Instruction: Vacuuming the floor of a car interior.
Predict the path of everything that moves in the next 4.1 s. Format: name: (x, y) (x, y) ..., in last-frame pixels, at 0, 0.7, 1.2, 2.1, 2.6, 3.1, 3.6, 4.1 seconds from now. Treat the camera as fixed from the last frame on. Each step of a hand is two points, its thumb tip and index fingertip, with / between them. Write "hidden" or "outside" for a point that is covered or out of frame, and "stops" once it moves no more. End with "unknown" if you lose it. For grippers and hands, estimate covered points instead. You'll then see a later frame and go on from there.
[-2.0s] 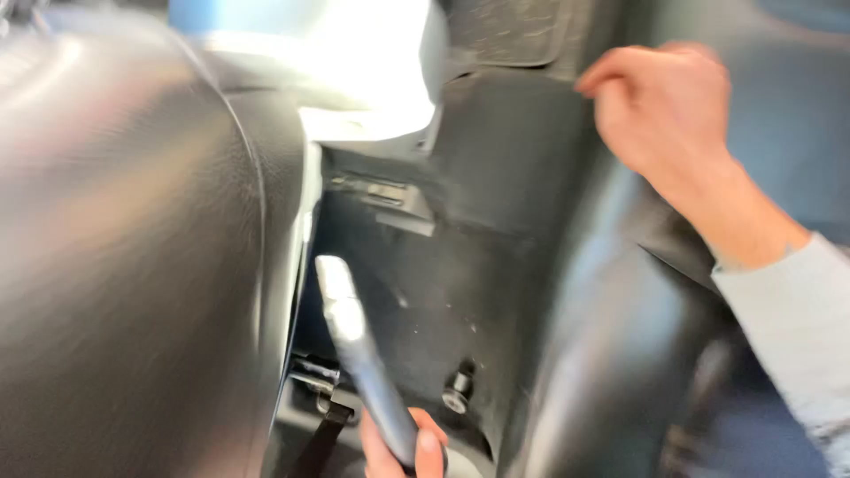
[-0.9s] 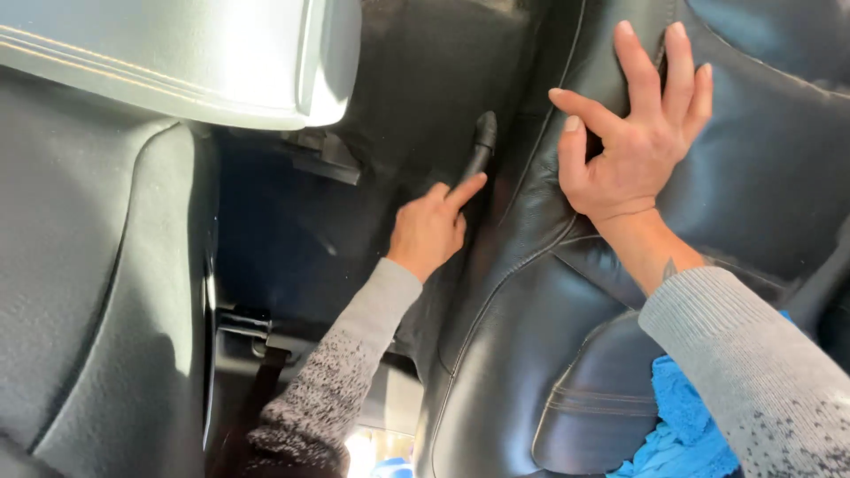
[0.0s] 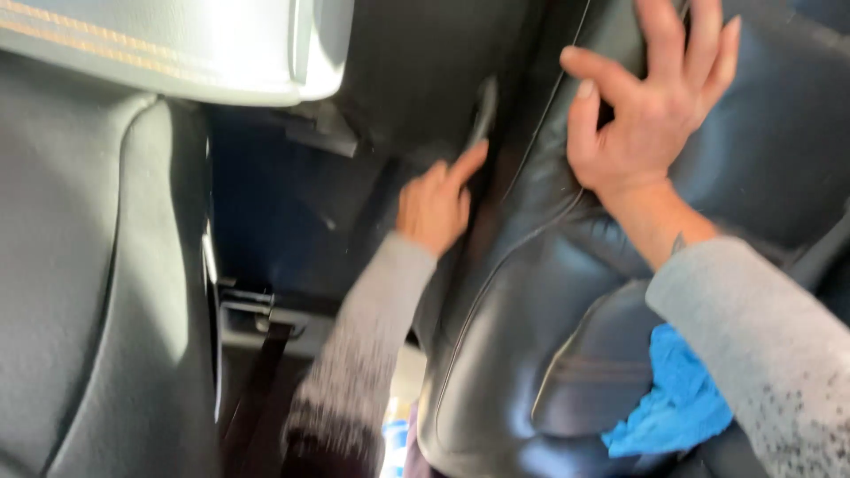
slim dark gray handheld vacuum: (478, 133) (472, 145) (452, 197) (450, 183) (456, 155) (438, 152) (392, 148) (407, 171)
left hand: (467, 190)/(485, 144) (454, 204)/(479, 159) (434, 246)/(465, 204) (429, 235)/(450, 199) (434, 206)/(457, 168) (421, 207)/(440, 167) (393, 204)/(393, 162) (399, 224)/(407, 188)
right hand: (578, 90)/(563, 67) (575, 89)/(558, 68) (581, 91)/(566, 68) (597, 98)/(581, 73) (606, 98)/(590, 66) (595, 103)/(579, 79) (590, 95)/(574, 77) (586, 105)/(572, 82)

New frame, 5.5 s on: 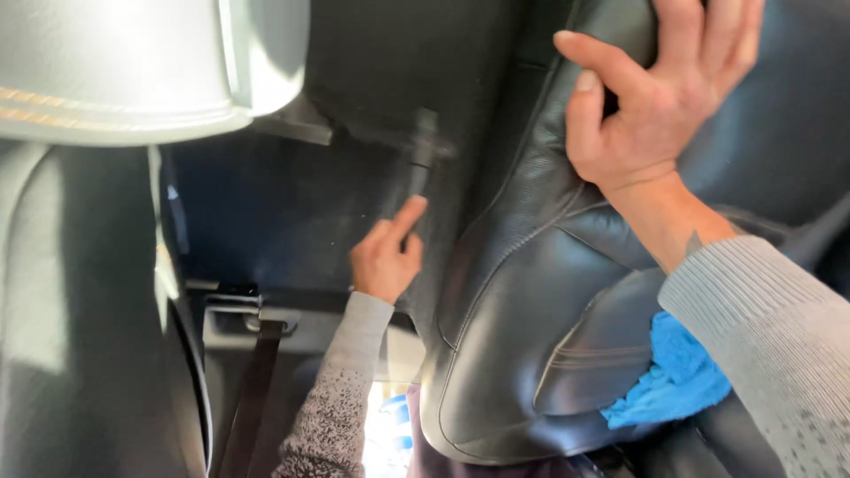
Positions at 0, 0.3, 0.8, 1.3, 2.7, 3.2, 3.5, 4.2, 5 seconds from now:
slim dark gray handheld vacuum: (416, 182) (398, 185) (416, 183) (405, 178) (395, 174) (397, 167) (438, 182) (390, 105) (449, 86)
left hand: (411, 236)/(417, 201) (394, 238)/(401, 206) (411, 233)/(415, 204) (401, 228)/(404, 198) (401, 228)/(406, 195) (403, 220)/(407, 186) (429, 235)/(445, 202) (403, 170)/(406, 121) (441, 160)/(460, 109)
right hand: (577, 80)/(562, 50) (595, 81)/(568, 48) (592, 81)/(567, 48) (590, 85)/(570, 49) (582, 82)/(567, 62) (608, 101)/(583, 63) (608, 109)/(584, 69) (605, 90)/(592, 63) (607, 97)/(582, 64)

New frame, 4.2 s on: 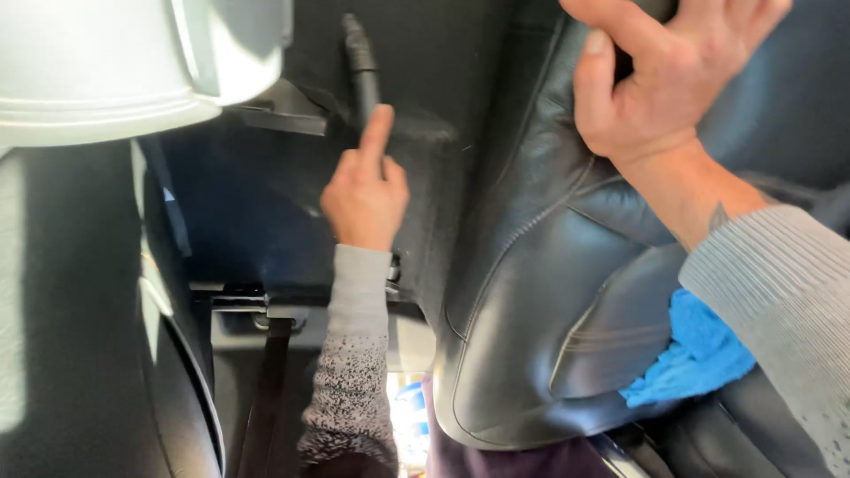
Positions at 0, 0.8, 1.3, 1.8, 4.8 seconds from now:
slim dark gray handheld vacuum: (367, 93) (425, 66) (409, 93) (418, 124) (377, 72)
left hand: (388, 161)/(384, 108) (427, 146)/(439, 89) (413, 166)/(421, 111) (417, 192)/(432, 148) (387, 122)/(385, 60)
right hand: (592, 50)/(575, 22) (594, 57)/(563, 23) (591, 56)/(561, 25) (593, 60)/(558, 21) (633, 39)/(625, 50)

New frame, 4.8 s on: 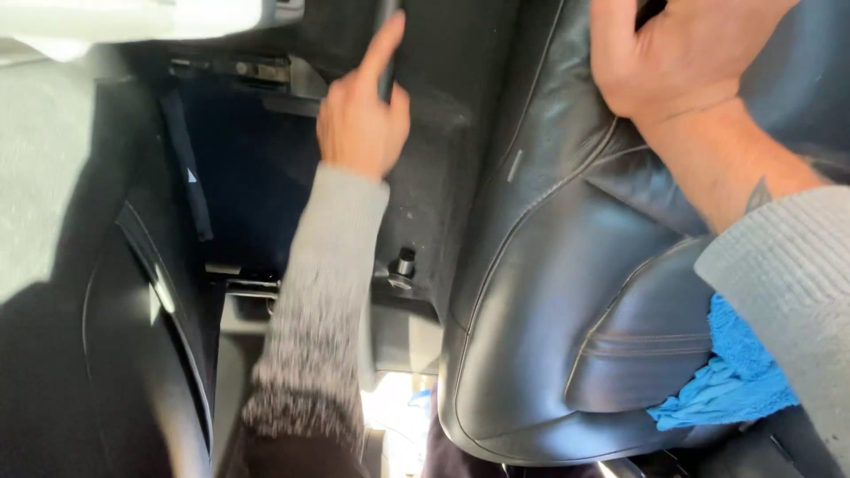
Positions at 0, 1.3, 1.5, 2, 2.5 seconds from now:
slim dark gray handheld vacuum: (386, 46) (378, 125) (379, 51) (368, 79) (378, 66)
left hand: (395, 100)/(395, 33) (387, 169)/(390, 112) (393, 100)/(387, 33) (386, 142)/(383, 78) (379, 142)/(396, 71)
right hand: (656, 2)/(646, 15) outside/(660, 14) (670, 0)/(659, 24) outside/(664, 20) (670, 1)/(662, 21)

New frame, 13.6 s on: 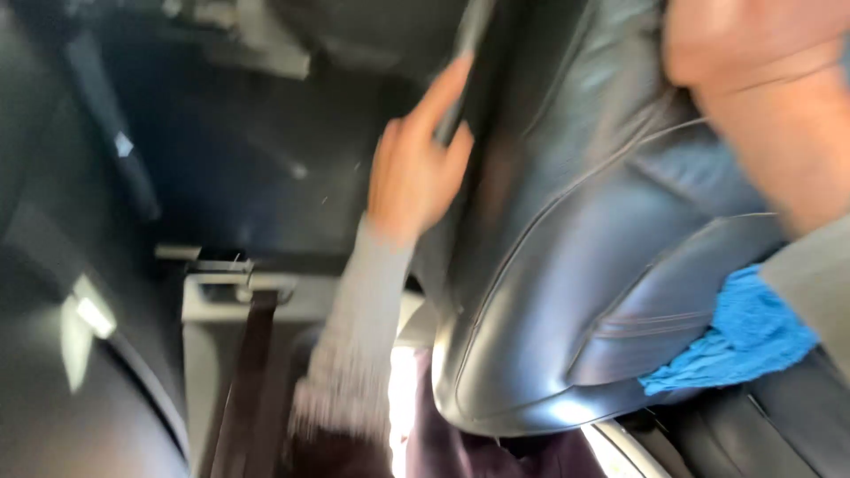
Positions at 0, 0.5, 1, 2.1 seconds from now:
slim dark gray handheld vacuum: (461, 60) (392, 98) (380, 75) (402, 140)
left hand: (454, 155)/(458, 87) (416, 176)/(417, 119) (425, 160)/(424, 102) (423, 166)/(434, 121)

